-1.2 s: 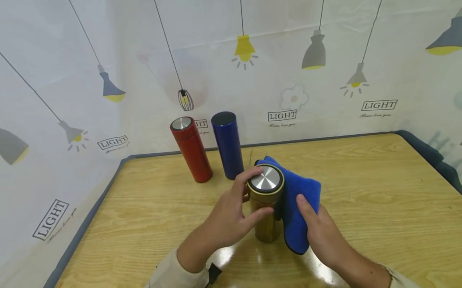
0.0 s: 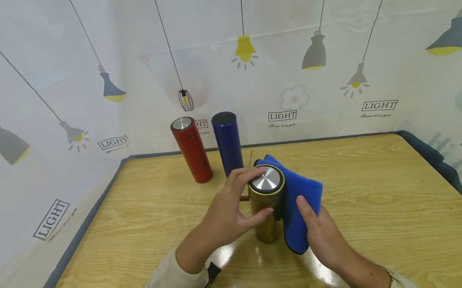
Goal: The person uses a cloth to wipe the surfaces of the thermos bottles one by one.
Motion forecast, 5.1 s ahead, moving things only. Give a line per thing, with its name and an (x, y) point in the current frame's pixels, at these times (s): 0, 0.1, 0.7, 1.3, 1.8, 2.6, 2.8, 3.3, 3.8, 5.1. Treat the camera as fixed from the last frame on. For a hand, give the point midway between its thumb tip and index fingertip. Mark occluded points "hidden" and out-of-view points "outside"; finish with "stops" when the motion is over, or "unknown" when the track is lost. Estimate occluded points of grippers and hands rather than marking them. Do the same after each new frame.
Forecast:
blue cloth: (298, 202) (297, 202) (298, 203) (299, 204) (298, 203) (297, 205) (298, 204) (297, 205) (298, 203) (296, 211)

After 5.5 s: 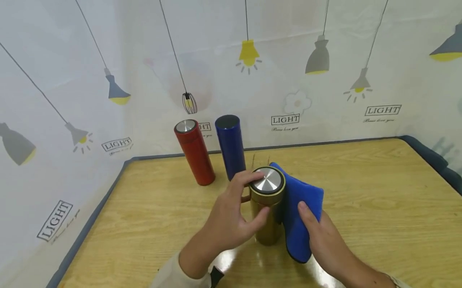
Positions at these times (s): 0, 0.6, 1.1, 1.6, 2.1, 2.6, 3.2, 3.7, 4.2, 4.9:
gold thermos bottle: (268, 210) (268, 210) (266, 210) (268, 208) (266, 212) (269, 234) (269, 235) (268, 233) (268, 209) (251, 193)
blue cloth: (299, 210) (296, 220) (300, 208) (290, 159) (268, 173) (268, 177) (267, 179) (268, 180) (312, 190) (305, 220)
left hand: (265, 188) (268, 190) (270, 186) (274, 189) (270, 190) (274, 193) (273, 194) (274, 193) (274, 191) (250, 169)
right hand: (292, 195) (284, 197) (297, 189) (288, 156) (258, 183) (257, 195) (256, 200) (267, 188) (314, 181) (311, 195)

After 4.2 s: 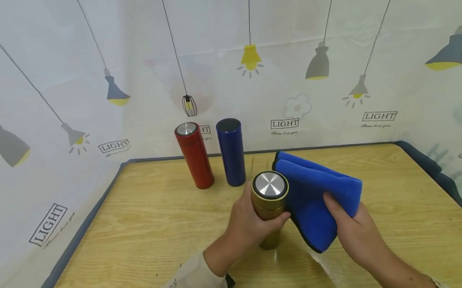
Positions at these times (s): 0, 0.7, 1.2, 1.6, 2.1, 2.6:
gold thermos bottle: (270, 213) (256, 197) (282, 194) (280, 197) (272, 201) hidden
blue cloth: (314, 194) (306, 223) (294, 246) (292, 249) (288, 254) hidden
left hand: (276, 194) (254, 172) (282, 174) (282, 179) (276, 180) unknown
right hand: (316, 184) (312, 199) (297, 208) (296, 211) (294, 220) unknown

